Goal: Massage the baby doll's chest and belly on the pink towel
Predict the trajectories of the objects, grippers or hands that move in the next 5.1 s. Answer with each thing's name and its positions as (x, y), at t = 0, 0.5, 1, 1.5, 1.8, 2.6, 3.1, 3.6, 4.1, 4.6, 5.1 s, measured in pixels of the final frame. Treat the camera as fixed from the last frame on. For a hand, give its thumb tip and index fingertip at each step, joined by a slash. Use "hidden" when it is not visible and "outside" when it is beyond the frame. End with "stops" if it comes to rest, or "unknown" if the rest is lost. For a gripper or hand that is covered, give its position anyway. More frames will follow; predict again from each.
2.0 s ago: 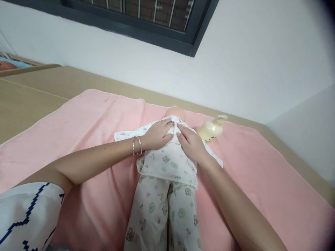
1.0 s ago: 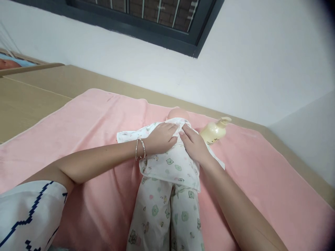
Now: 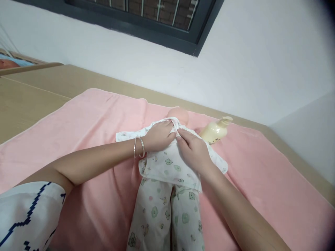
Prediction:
left hand: (175, 131)/(176, 129) (175, 137)/(177, 128) (177, 138)/(179, 131) (177, 137)/(179, 130) (176, 134)/(178, 130) (174, 133)/(178, 126) (175, 134)/(177, 128) (175, 135)/(178, 130) (177, 140)/(180, 133) (174, 133)/(175, 129) (174, 133)/(175, 130)
right hand: (179, 136)/(173, 131) (179, 134)/(176, 128) (181, 132)/(177, 131) (181, 134)/(175, 131) (179, 137)/(176, 130) (178, 135)/(177, 125) (178, 139)/(177, 132) (180, 136)/(176, 129) (181, 133)/(174, 133) (178, 138)/(173, 127) (178, 135)/(175, 124)

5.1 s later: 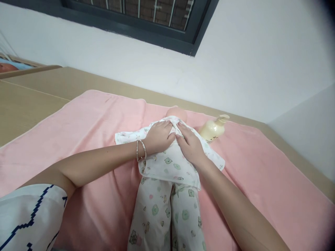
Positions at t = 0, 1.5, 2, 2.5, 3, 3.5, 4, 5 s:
left hand: (172, 132)/(174, 129) (173, 132)/(174, 129) (172, 132)/(174, 128) (175, 131)/(173, 125) (177, 136)/(177, 126) (177, 141)/(178, 128) (174, 132)/(176, 126) (175, 138)/(176, 126)

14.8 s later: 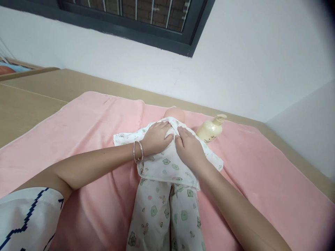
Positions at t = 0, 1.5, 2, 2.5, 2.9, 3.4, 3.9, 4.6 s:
left hand: (172, 133)/(174, 126) (210, 102)/(219, 108) (208, 139)/(225, 149) (185, 134)/(191, 133) (163, 128)/(168, 122) (168, 127)/(171, 124) (171, 131)/(172, 124) (169, 130)/(170, 130)
right hand: (177, 134)/(175, 126) (212, 122)/(214, 109) (194, 138)/(202, 106) (177, 149)/(181, 119) (171, 137)/(167, 126) (175, 134)/(175, 125) (178, 132)/(179, 126) (176, 137)/(175, 130)

